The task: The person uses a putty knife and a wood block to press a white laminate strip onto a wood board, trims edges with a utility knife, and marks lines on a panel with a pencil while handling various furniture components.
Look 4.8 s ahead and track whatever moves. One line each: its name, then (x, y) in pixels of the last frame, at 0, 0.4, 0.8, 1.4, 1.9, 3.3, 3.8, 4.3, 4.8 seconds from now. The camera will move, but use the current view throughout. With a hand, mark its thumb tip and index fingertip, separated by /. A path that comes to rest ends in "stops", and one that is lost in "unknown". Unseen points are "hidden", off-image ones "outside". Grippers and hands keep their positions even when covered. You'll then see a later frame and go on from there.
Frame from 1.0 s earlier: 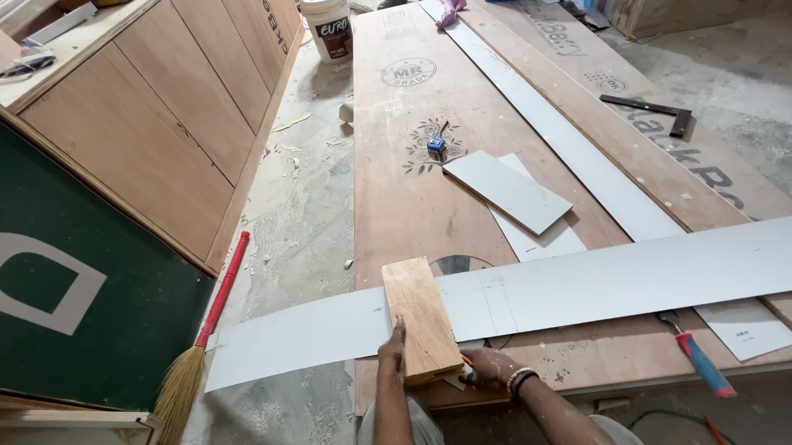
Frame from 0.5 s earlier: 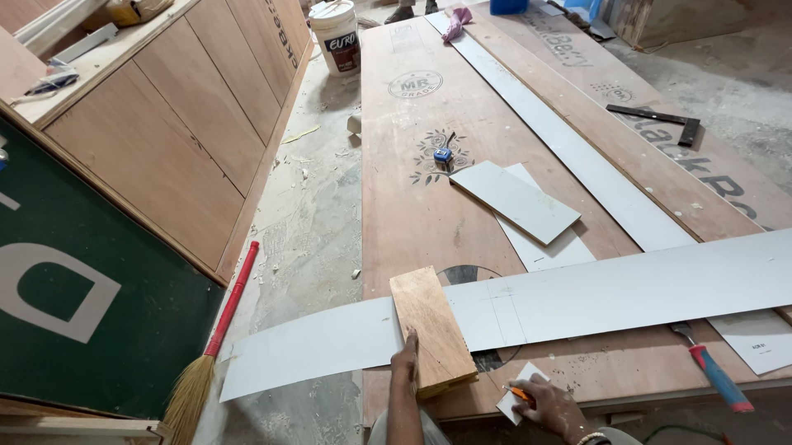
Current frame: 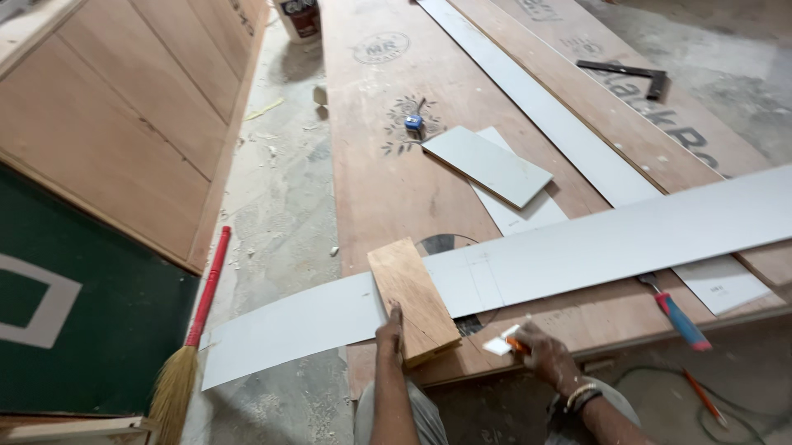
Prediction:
wood block: (413, 300) (414, 299) (420, 297) (430, 301) (421, 311) (420, 307) (417, 314) stops
orange utility knife: (516, 345) (627, 258) (570, 316) (540, 317) (468, 358) (462, 358) (457, 356) stops
long white laminate strip: (520, 268) (520, 268) (511, 270) (510, 286) (508, 292) stops
small white laminate offcut: (501, 342) (641, 154) (632, 159) (632, 159) hidden hidden hidden hidden hidden
left hand: (399, 290)/(404, 314) (406, 289)/(397, 312) (407, 293)/(408, 311) (418, 299)/(421, 318) (403, 315)/(404, 335) (412, 320)/(400, 321) (410, 337)/(398, 333) stops
right hand: (517, 347)/(511, 341) (616, 236)/(614, 237) (550, 285)/(547, 301) (517, 311)/(525, 319) (442, 354)/(448, 365) (436, 348)/(446, 345) (432, 356)/(449, 334) (433, 361)/(449, 340) (431, 367)/(449, 340)

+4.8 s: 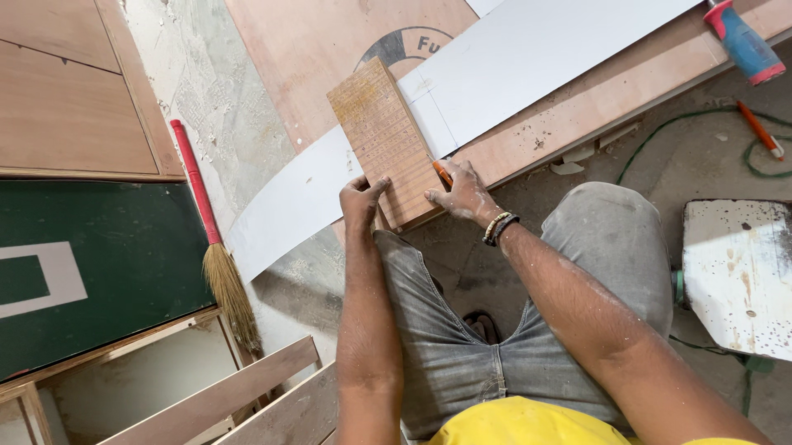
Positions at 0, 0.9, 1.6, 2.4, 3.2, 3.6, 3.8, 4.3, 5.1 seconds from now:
wood block: (386, 142) (391, 139) (386, 146) (384, 142) (383, 144) (380, 142) (383, 142) (384, 140) (412, 173)
orange utility knife: (443, 174) (477, 131) (452, 171) (464, 188) (453, 164) (451, 163) (452, 167) (500, 207) (484, 210)
left hand: (389, 172)/(380, 170) (373, 104)/(327, 124) (380, 125)/(342, 149) (373, 112)/(337, 141) (377, 117)/(339, 141) (374, 113)/(336, 140) (371, 110)/(336, 142) (371, 109)/(336, 140) (410, 174)/(386, 185)
right hand: (419, 194)/(435, 157) (462, 134)/(459, 133) (455, 181)/(467, 184) (475, 200)/(488, 203) (459, 177)/(468, 166) (456, 174)/(469, 167) (459, 177)/(475, 176) (468, 212)/(481, 210) (454, 217)/(482, 211)

